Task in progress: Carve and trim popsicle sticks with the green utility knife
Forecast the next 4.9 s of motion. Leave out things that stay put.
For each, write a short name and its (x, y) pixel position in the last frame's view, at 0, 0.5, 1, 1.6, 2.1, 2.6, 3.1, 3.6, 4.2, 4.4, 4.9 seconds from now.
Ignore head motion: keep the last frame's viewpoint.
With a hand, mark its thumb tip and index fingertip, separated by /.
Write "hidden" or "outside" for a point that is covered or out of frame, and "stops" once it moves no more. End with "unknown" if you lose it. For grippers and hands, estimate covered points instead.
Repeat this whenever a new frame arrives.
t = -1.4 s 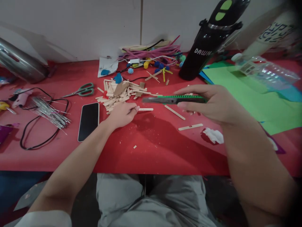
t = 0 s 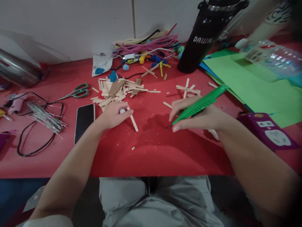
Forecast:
wooden popsicle stick: (133, 120) (138, 123) (142, 123) stops
green utility knife: (199, 106) (176, 109) (176, 108) (175, 109) (176, 108) (175, 108) (176, 108) (172, 110) (175, 109) stops
left hand: (133, 111)/(126, 116) (139, 113)/(132, 118) (142, 114)/(136, 118) stops
right hand: (170, 128)/(172, 123) (147, 113)/(149, 121) (148, 111)/(152, 119) (147, 113)/(153, 121) (147, 114)/(155, 123) (146, 115)/(155, 122) (147, 112)/(158, 121) (146, 112)/(156, 121) (145, 114)/(155, 122) (145, 113)/(156, 123) (147, 112)/(154, 121)

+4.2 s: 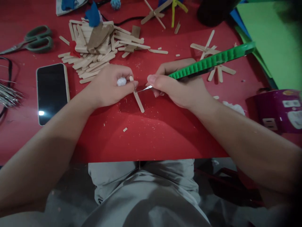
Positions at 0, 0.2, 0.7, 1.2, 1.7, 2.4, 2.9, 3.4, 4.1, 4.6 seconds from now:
green utility knife: (205, 64) (205, 64) (206, 64) (212, 74) (210, 87) (198, 99) (199, 106) (229, 96) (199, 80) (216, 89)
right hand: (143, 79)/(158, 94) (144, 78)/(158, 95) (148, 75)/(157, 91) (142, 79)/(152, 92) (147, 87)/(148, 89) (141, 91)/(141, 97) (143, 91)/(145, 96) (157, 78)/(156, 84) (142, 93)/(144, 91) (144, 84)/(146, 90)

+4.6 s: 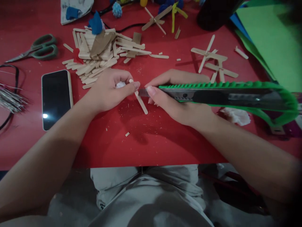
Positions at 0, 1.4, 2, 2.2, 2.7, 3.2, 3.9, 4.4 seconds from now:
wooden popsicle stick: (139, 98) (140, 98) (139, 98) (139, 98) (139, 98) (139, 84) (140, 72) (142, 74)
green utility knife: (219, 96) (203, 112) (203, 107) (209, 107) (242, 85) (219, 79) (197, 103) (195, 117)
left hand: (140, 85)/(130, 94) (141, 86)/(127, 94) (145, 90)/(130, 94) (144, 86)/(130, 94) (142, 88)/(127, 93) (135, 71)/(129, 84) (134, 74)/(134, 70) (134, 71)/(129, 87)
right hand: (147, 90)/(148, 96) (141, 99)/(142, 100) (142, 96)/(144, 103) (145, 94)/(145, 100) (177, 61)/(165, 80) (163, 65)/(150, 80) (158, 85)/(152, 76) (170, 81)/(154, 85)

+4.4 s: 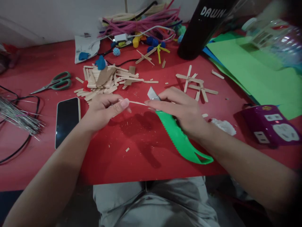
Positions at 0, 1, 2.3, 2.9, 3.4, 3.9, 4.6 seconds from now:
wooden popsicle stick: (136, 103) (136, 110) (135, 112) stops
green utility knife: (178, 134) (198, 107) hidden (180, 120) (184, 117) (183, 116) (179, 123)
left hand: (130, 102)/(128, 111) (131, 113)/(120, 120) (132, 114)/(121, 122) stops
right hand: (157, 107)/(146, 110) (146, 104)/(144, 110) unknown

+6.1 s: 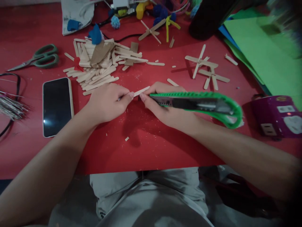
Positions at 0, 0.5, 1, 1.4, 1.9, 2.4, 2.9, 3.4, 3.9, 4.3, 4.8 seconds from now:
wooden popsicle stick: (137, 93) (137, 93) (137, 94) (136, 96) (137, 96) (136, 97) (136, 97) (137, 97) (136, 97) (144, 98) (141, 93)
green utility knife: (193, 103) (226, 98) (227, 72) (201, 100) (197, 102) (191, 110) (193, 112) (195, 109) (192, 111) (208, 82) (187, 96)
left hand: (130, 96)/(122, 107) (130, 97)/(120, 107) (130, 97)/(120, 108) (131, 97)/(118, 108) (133, 97)/(119, 108) (131, 98)/(120, 109) (131, 98)/(120, 109) (132, 98)/(121, 109) (132, 98)/(120, 110) (134, 98)/(126, 107) (140, 98)/(133, 101)
right hand: (141, 97)/(144, 101) (158, 83)/(160, 92) (170, 77)/(168, 84) (158, 93)/(160, 94) (156, 94)/(157, 97) (155, 102)/(154, 104) (156, 104)/(156, 107) (157, 99)/(155, 100) (155, 103)/(154, 104) (176, 69)/(170, 60) (158, 89)/(150, 78)

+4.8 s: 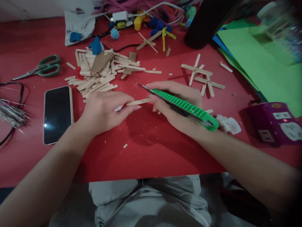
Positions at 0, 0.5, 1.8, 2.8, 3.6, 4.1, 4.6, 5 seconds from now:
wooden popsicle stick: (139, 102) (140, 104) (139, 101) (138, 103) (139, 105) (135, 109) (128, 111) (129, 111)
green utility knife: (182, 107) (180, 108) (183, 104) (182, 106) (180, 108) (184, 105) (185, 114) (181, 119)
left hand: (137, 106)/(131, 108) (138, 106)/(133, 114) (137, 105)/(136, 107) (138, 108)/(134, 109) (135, 107)/(131, 115) (132, 101)/(123, 110) (129, 98)/(118, 107) (129, 99)/(120, 108)
right hand: (154, 99)/(147, 89) (154, 100)/(146, 91) (152, 96)/(148, 87) (151, 98)/(146, 90) (150, 102)/(145, 92) (146, 103)/(144, 103) (145, 111)/(142, 109) (141, 111)/(138, 110)

